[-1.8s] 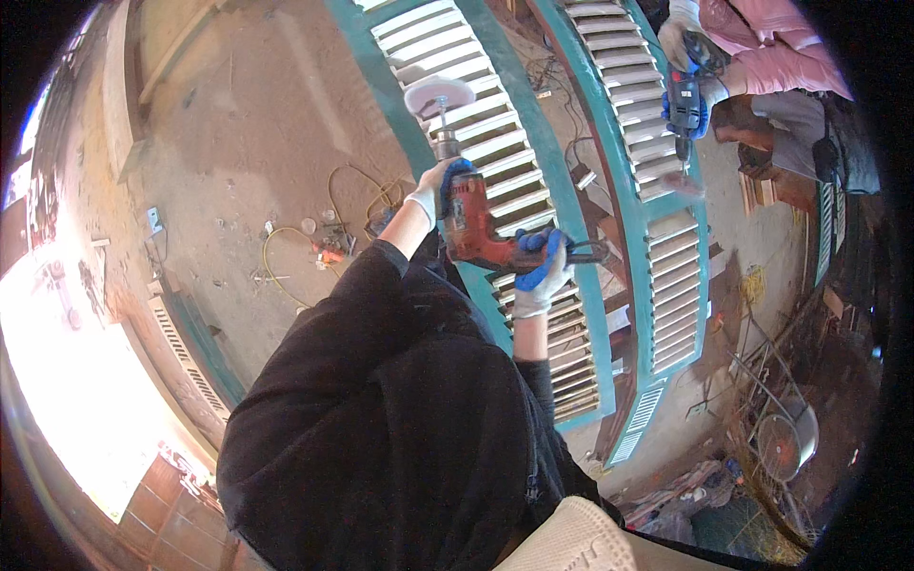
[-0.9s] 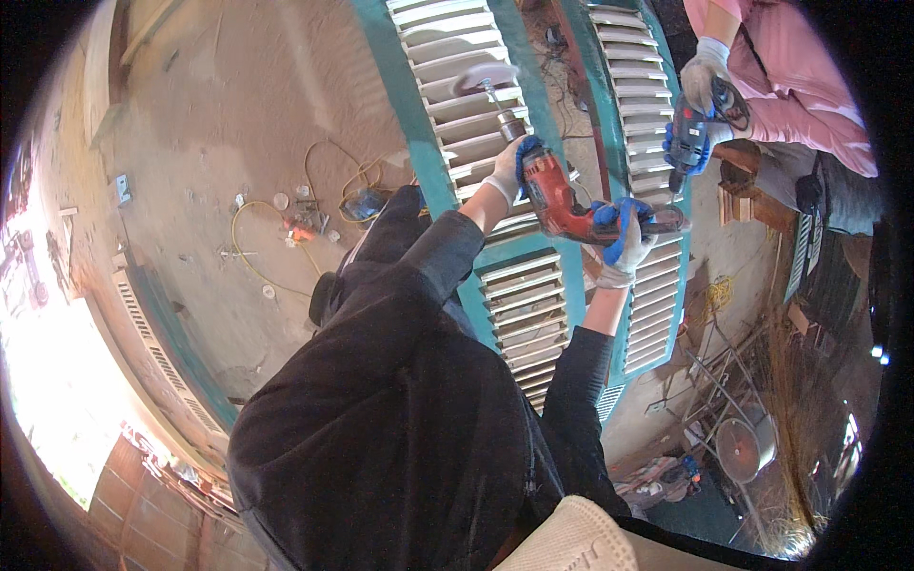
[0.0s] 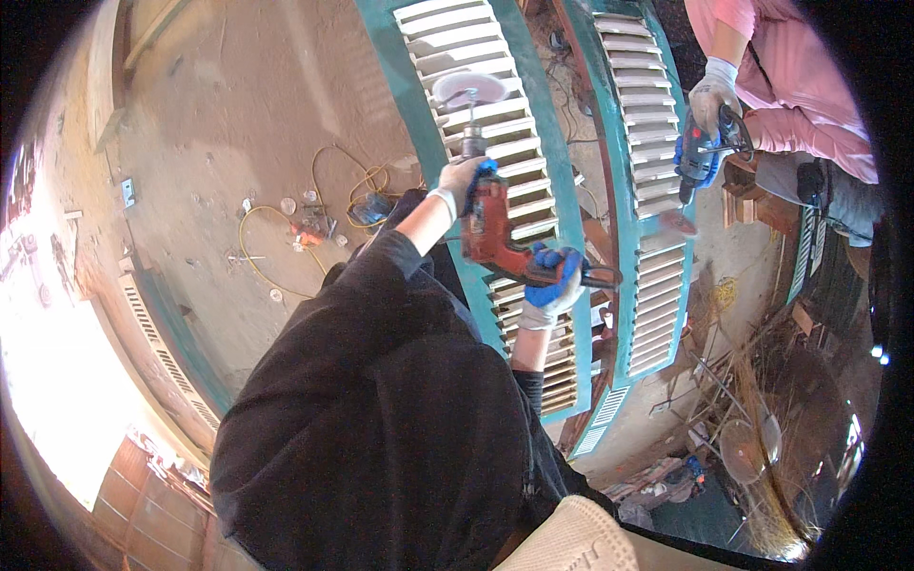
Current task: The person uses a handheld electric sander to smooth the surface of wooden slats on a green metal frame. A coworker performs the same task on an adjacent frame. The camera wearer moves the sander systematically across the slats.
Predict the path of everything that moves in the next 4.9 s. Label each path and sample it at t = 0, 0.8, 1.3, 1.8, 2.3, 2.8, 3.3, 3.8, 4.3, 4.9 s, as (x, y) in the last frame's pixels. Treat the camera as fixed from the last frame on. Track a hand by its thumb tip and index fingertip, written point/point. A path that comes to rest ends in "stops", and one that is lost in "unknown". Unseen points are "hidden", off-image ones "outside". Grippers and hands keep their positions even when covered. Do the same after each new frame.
red electric drill with sanding disc: (487, 220) (542, 236) (531, 228) (514, 234) (543, 230) (522, 235) (497, 236) (563, 218) (486, 238) (590, 219)
left hand: (493, 163)/(495, 168) (529, 172)/(537, 183) (517, 162)/(525, 172) (498, 171)/(506, 180) (522, 169)/(534, 182) (511, 175)/(513, 182) (490, 175)/(496, 186) (539, 161)/(552, 175) (483, 175)/(483, 183) (573, 150)/(581, 163)
right hand: (582, 259)/(572, 262) (628, 276)/(621, 275) (616, 260)/(610, 262) (601, 263)/(590, 264) (625, 245)/(619, 247) (611, 259)/(602, 259) (587, 259)/(580, 263) (648, 219)/(640, 219) (580, 267)/(568, 268) (680, 241)/(673, 239)

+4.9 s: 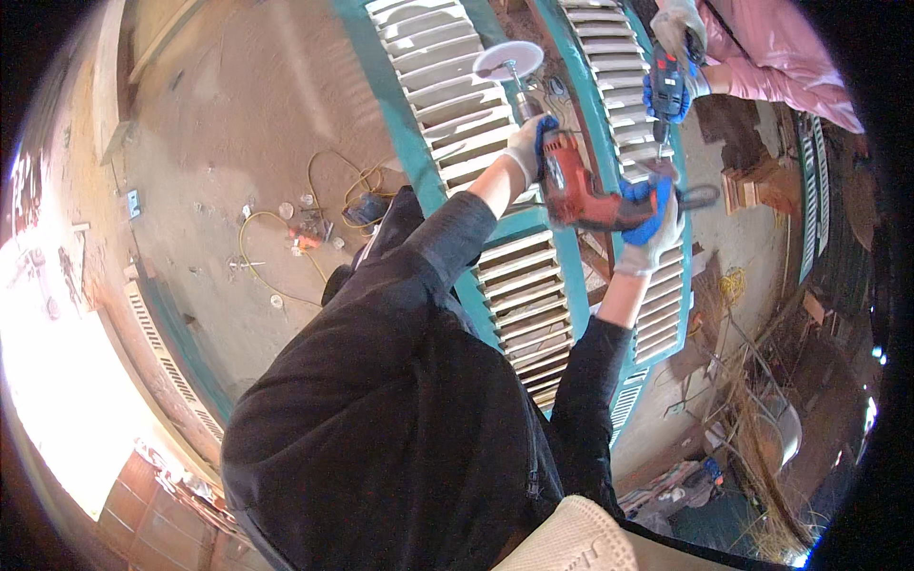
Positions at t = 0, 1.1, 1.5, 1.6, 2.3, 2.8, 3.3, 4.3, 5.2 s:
red electric drill with sanding disc: (566, 177) (536, 174) (462, 205) (453, 206) (525, 227) (506, 227) (531, 241) (499, 228) (535, 209)
left hand: (544, 114)/(553, 127) (510, 131)/(524, 139) (461, 149)/(465, 157) (460, 150)/(464, 159) (521, 161)/(525, 170) (495, 171)/(501, 179) (531, 186)/(524, 192) (491, 175)/(499, 182) (518, 156)/(531, 168)
right hand: (663, 184)/(655, 184) (597, 171)/(593, 173) (542, 225)/(537, 229) (539, 226)/(537, 231) (614, 250)/(607, 253) (591, 251)/(585, 254) (618, 287)/(605, 294) (580, 246)/(573, 248) (615, 213)/(610, 217)

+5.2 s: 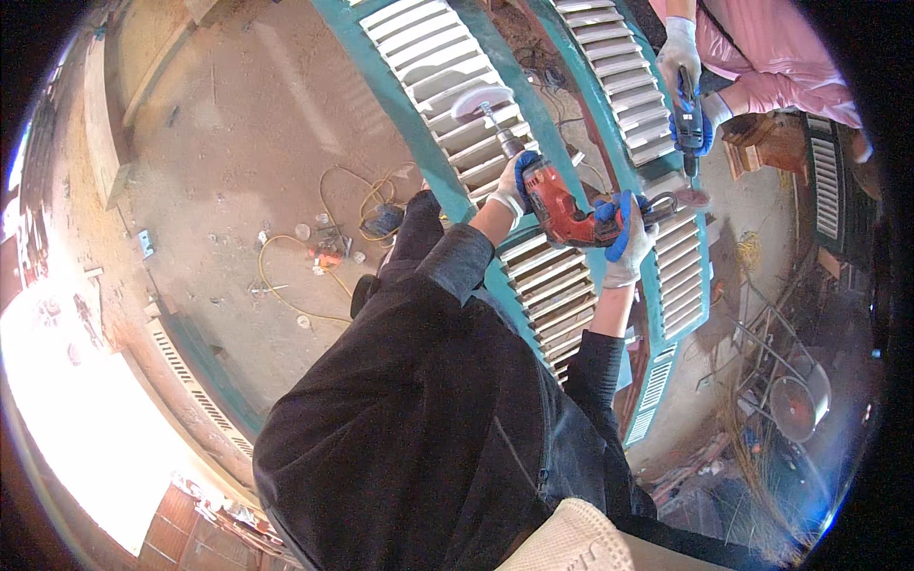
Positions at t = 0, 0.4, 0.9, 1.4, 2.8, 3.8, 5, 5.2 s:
red electric drill with sanding disc: (550, 201) (515, 223) (530, 204) (511, 223) (510, 221) (514, 238) (513, 244) (517, 246)
left hand: (524, 151)/(539, 162) (500, 168)/(509, 173) (513, 155)/(526, 165) (495, 166)/(507, 174) (488, 167)/(500, 175) (486, 181)/(496, 188) (503, 188)/(509, 196) (502, 189)/(506, 195)
right hand: (627, 195)/(623, 199) (601, 230)/(595, 235) (623, 206)/(615, 210) (606, 225)/(598, 229) (599, 223)/(593, 223) (602, 245)/(598, 251) (601, 259)/(593, 263) (597, 264)/(587, 269)

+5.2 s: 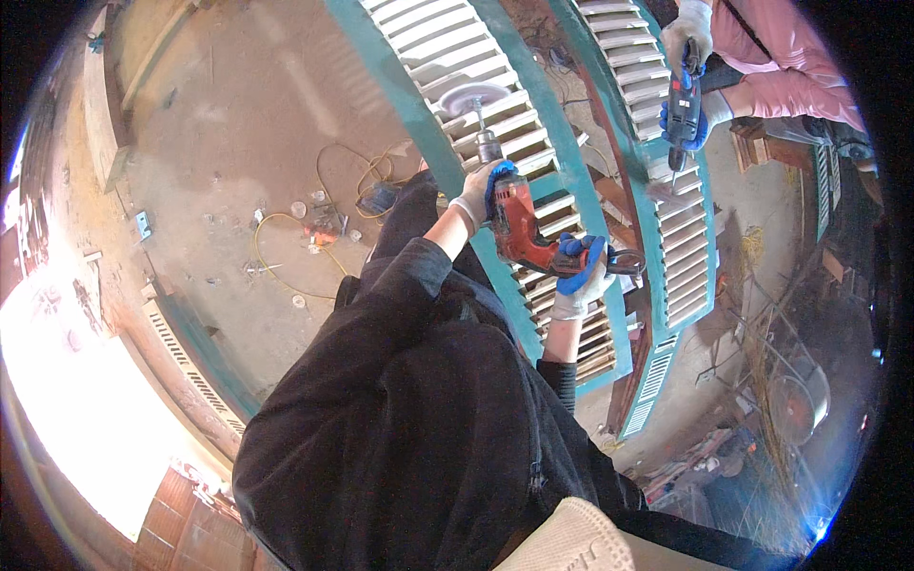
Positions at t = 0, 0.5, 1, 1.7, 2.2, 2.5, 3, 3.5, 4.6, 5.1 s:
red electric drill with sanding disc: (514, 218) (508, 222) (566, 194) (557, 199) (500, 222) (504, 218) (535, 203) (505, 214) (527, 232) (510, 236)
left hand: (500, 160)/(504, 167) (491, 164)/(500, 170) (534, 143)/(553, 153) (534, 140)/(542, 149) (490, 163)/(494, 169) (491, 160)/(496, 166) (524, 144)/(531, 153) (497, 156)/(504, 164) (519, 174)/(525, 182) (506, 183)/(515, 182)
right hand: (599, 239)/(588, 244) (597, 232)/(588, 237) (654, 181)/(648, 183) (648, 218)/(639, 217) (584, 240)/(573, 245) (590, 235)/(582, 239) (623, 216)/(615, 216) (591, 230)/(586, 230) (605, 253)/(600, 255) (523, 283)/(527, 276)

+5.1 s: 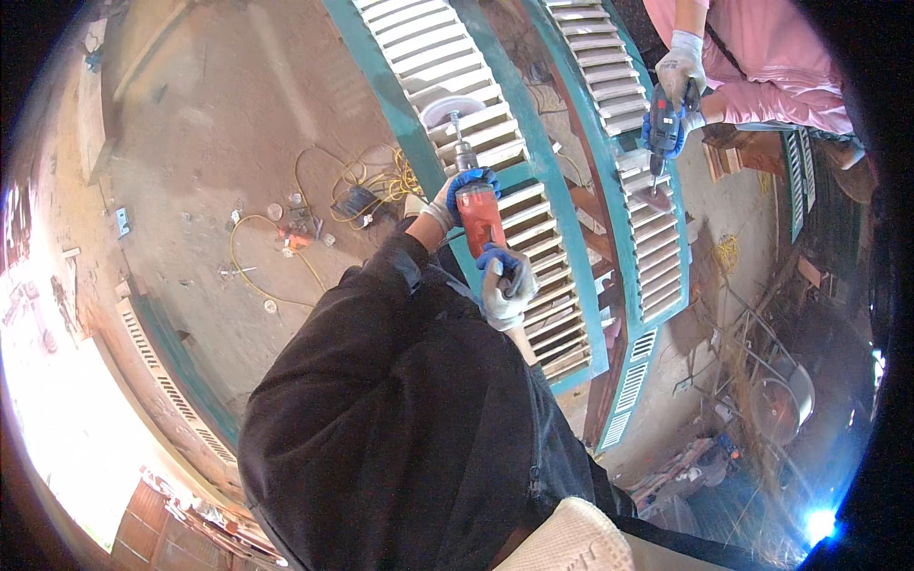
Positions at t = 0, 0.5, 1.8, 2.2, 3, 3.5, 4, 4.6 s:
red electric drill with sanding disc: (481, 218) (496, 213) (495, 217) (505, 215) (503, 211) (486, 209) (500, 215) (516, 226)
left hand: (478, 171)/(487, 172) (493, 166)/(501, 168) (490, 168)/(494, 174) (494, 163)/(501, 173) (500, 160)/(503, 165) (474, 157)/(481, 167) (492, 169)/(497, 175) (510, 168)/(508, 174)
right hand: (494, 257)/(498, 252) (536, 237)/(536, 238) (571, 228)/(565, 231) (579, 218)/(578, 219) (585, 231)/(578, 237) (571, 222)/(568, 226) (581, 223)/(578, 225) (602, 252)/(595, 254)

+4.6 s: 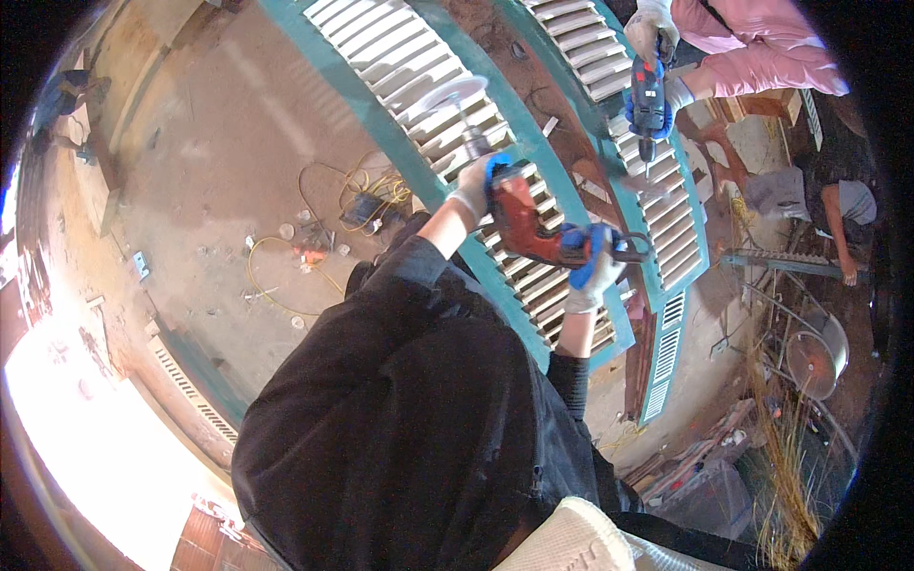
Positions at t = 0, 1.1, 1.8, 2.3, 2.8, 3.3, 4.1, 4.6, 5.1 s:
red electric drill with sanding disc: (514, 213) (507, 219) (540, 193) (497, 222) (516, 213) (491, 209) (497, 226) (520, 214) (537, 208)
left hand: (502, 155)/(501, 161) (490, 168)/(497, 177) (515, 143)/(526, 150) (491, 172)/(495, 183) (502, 158)/(508, 167) (476, 153)/(480, 161) (469, 173)/(476, 181) (503, 164)/(510, 172) (526, 151)/(530, 160)
right hand: (604, 228)/(597, 232) (576, 220)/(576, 222) (611, 187)/(608, 189) (579, 224)/(576, 226) (586, 215)/(587, 217) (572, 223)/(571, 223) (578, 224)/(576, 227) (598, 210)/(594, 210) (618, 222)/(612, 222)

